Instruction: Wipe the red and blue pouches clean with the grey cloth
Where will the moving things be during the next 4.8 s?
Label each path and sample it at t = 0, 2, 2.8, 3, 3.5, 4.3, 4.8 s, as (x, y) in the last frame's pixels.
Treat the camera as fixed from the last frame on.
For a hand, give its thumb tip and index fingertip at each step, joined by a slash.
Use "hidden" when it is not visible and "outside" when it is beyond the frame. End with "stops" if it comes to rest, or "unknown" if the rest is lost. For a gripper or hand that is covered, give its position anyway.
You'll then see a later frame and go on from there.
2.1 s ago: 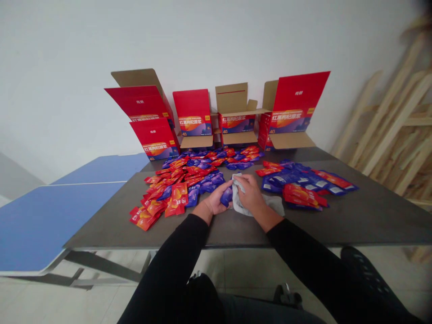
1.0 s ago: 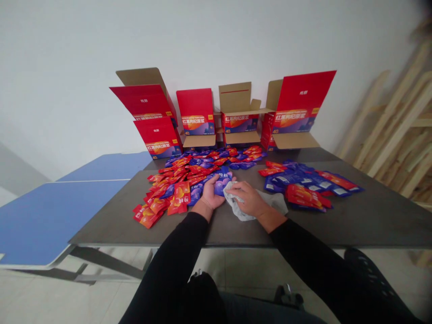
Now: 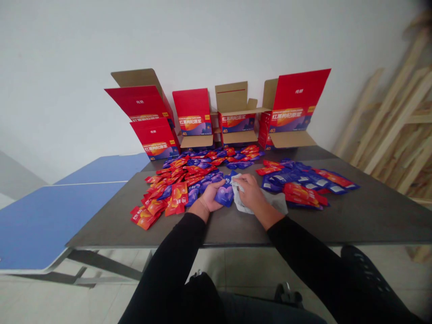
grey cloth: (242, 200) hidden (259, 202) (258, 202) (258, 200) (244, 200) (238, 205)
blue pouch: (225, 193) (294, 174) (294, 174) (294, 174) (294, 174) hidden hidden
red pouch: hidden hidden hidden hidden (229, 149) (235, 176) (235, 180)
left hand: (226, 181)/(233, 182) (278, 166)/(274, 166) (237, 165)/(232, 159) (232, 160)/(232, 160) (225, 146)/(225, 150) (234, 179)/(232, 181) (229, 180)/(238, 185)

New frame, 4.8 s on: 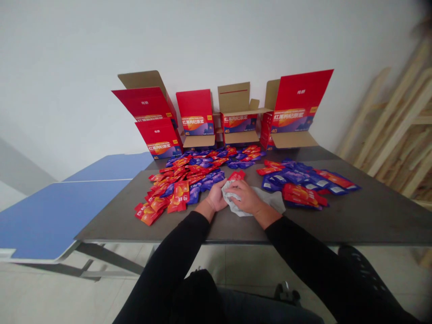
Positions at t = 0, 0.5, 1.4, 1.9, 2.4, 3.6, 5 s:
grey cloth: (238, 203) (246, 194) (237, 203) (246, 193) (247, 194) (240, 204) (237, 206)
red pouch: (236, 179) (232, 184) (235, 176) (233, 185) (226, 176) (226, 181) (227, 179)
left hand: (229, 179)/(238, 184) (229, 180)/(235, 177) (229, 179)/(237, 176) (231, 182)/(239, 175) (221, 177)/(230, 171) (226, 174)/(236, 175) (226, 176)/(234, 182)
right hand: (231, 195)/(223, 192) (246, 182)/(240, 173) (235, 194)/(223, 187) (246, 180)/(243, 170) (248, 178)/(245, 171) (234, 194)/(225, 192) (230, 197)/(220, 194)

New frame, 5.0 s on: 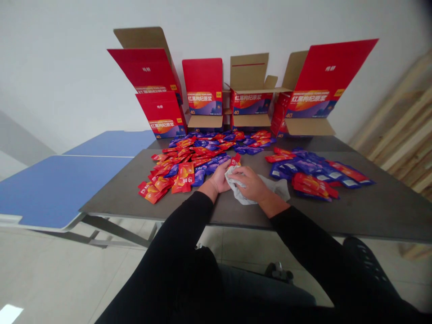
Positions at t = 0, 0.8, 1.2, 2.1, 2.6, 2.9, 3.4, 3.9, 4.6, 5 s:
grey cloth: (243, 192) (250, 182) (253, 184) hidden hidden hidden (268, 189) (269, 190) (268, 190) (265, 188)
red pouch: (235, 164) (235, 176) (233, 168) (331, 173) (328, 179) (322, 178) stops
left hand: (233, 161)/(241, 167) (239, 163)/(246, 172) (238, 159)/(241, 161) (321, 182)/(331, 175) (317, 187)/(331, 177) (314, 171)/(315, 163) (256, 147)/(255, 147) (263, 150)/(255, 143) (253, 139)/(256, 138) (246, 134)/(249, 139)
right hand: (237, 182)/(227, 178) (251, 169)/(245, 160) (253, 170)/(248, 163) unknown

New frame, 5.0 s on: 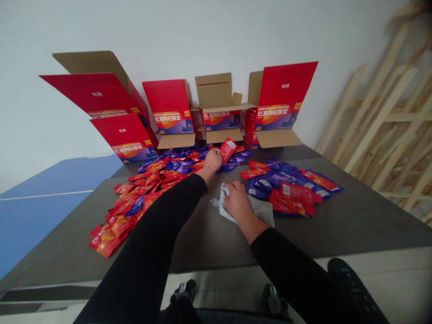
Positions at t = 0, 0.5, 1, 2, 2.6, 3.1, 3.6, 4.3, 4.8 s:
grey cloth: (246, 209) (234, 206) (225, 215) (229, 207) (220, 220) (223, 213) (229, 205) (222, 221) (223, 221)
red pouch: (227, 149) (209, 171) (199, 192) (209, 205) (208, 188) (208, 204) (209, 198) (201, 187) (206, 193)
left hand: (219, 152)/(223, 157) (209, 176)/(211, 175) (200, 196)/(209, 184) (212, 192)/(219, 198) (206, 187)/(217, 189) (212, 191)/(219, 197) (208, 190)/(216, 195) (204, 190)/(213, 183) (199, 182)/(215, 190)
right hand: (229, 195)/(223, 187) (232, 190)/(225, 182) (220, 201)/(210, 194) (223, 191)/(217, 185) (210, 212)/(200, 208) (219, 199)/(210, 192) (226, 189)/(222, 181) (213, 209)/(204, 205) (212, 212)/(203, 212)

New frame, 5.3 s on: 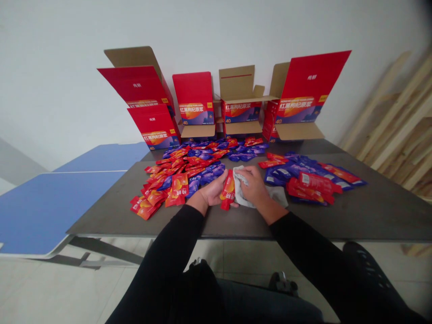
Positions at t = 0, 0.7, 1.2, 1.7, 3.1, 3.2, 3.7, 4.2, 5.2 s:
grey cloth: (244, 193) (237, 203) (243, 192) (247, 190) (260, 196) (261, 196) (261, 197) (258, 196) (237, 202)
red pouch: (228, 189) (227, 175) (226, 185) (223, 177) (283, 163) stops
blue pouch: hidden hidden hidden hidden hidden hidden hidden (242, 150) (228, 173)
left hand: (228, 171)/(242, 184) (229, 172)/(234, 178) (232, 175)/(233, 184) (225, 165)/(232, 175) (276, 156)/(275, 160) (263, 155)/(264, 157) (251, 164)/(246, 157) (246, 144)/(248, 152) (224, 168)/(239, 180)
right hand: (241, 180)/(234, 172) (230, 194)/(220, 191) (241, 178)/(234, 171) (243, 175)/(239, 170) unknown

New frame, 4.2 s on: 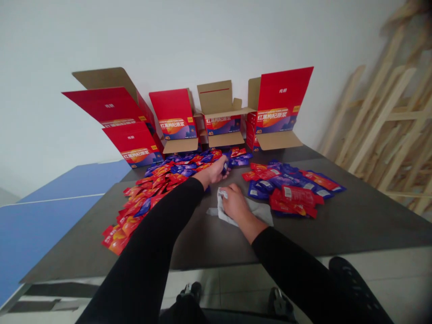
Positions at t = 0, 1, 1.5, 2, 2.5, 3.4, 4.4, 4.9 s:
grey cloth: (244, 212) (222, 224) (226, 216) (231, 208) (225, 216) (230, 212) (229, 213) (226, 223)
blue pouch: (225, 165) (211, 191) (215, 206) (214, 208) (206, 193) (213, 205) (203, 192) (210, 195)
left hand: (228, 158)/(232, 166) (206, 186)/(223, 197) (218, 191)/(227, 199) (220, 199)/(222, 204) (202, 186)/(213, 184) (214, 197)/(221, 195) (203, 188)/(205, 182) (205, 185)/(219, 187)
right hand: (225, 197)/(219, 191) (210, 217)/(201, 214) (220, 199)/(212, 194) (228, 189)/(224, 183) (219, 202)/(212, 198) (226, 196)/(219, 192) (224, 195)/(219, 191) (216, 211)/(206, 210)

